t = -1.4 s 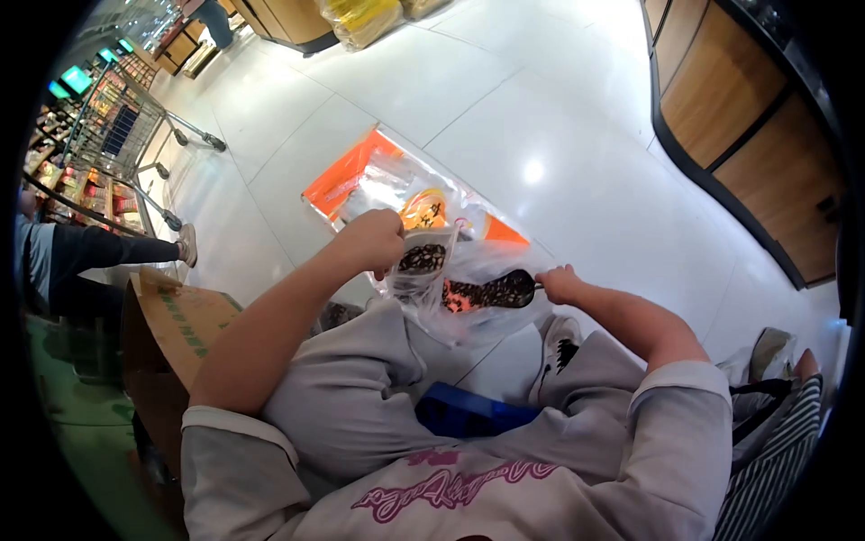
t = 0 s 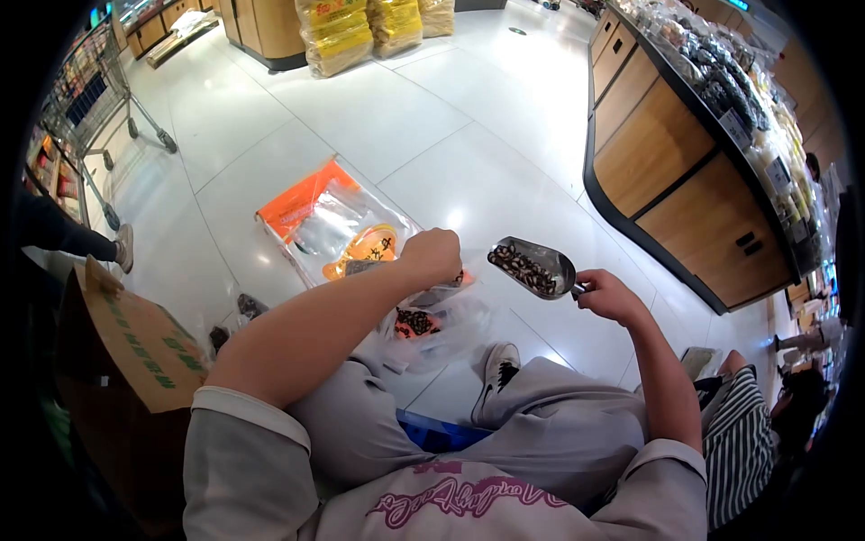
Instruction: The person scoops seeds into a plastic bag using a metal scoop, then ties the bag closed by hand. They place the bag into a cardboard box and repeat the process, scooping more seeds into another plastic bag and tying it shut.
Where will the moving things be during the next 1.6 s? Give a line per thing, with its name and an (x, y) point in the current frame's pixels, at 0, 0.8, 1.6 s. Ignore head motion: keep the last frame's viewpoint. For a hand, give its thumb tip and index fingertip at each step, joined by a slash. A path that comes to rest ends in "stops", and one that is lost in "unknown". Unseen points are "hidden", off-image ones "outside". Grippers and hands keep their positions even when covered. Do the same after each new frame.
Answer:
metal scoop: (534, 269) (498, 282) (507, 287)
left hand: (449, 256)/(440, 260) (442, 261)/(433, 265) (438, 268)/(433, 278)
right hand: (581, 298)/(568, 285) (557, 292)/(541, 286) (567, 305)/(552, 294)

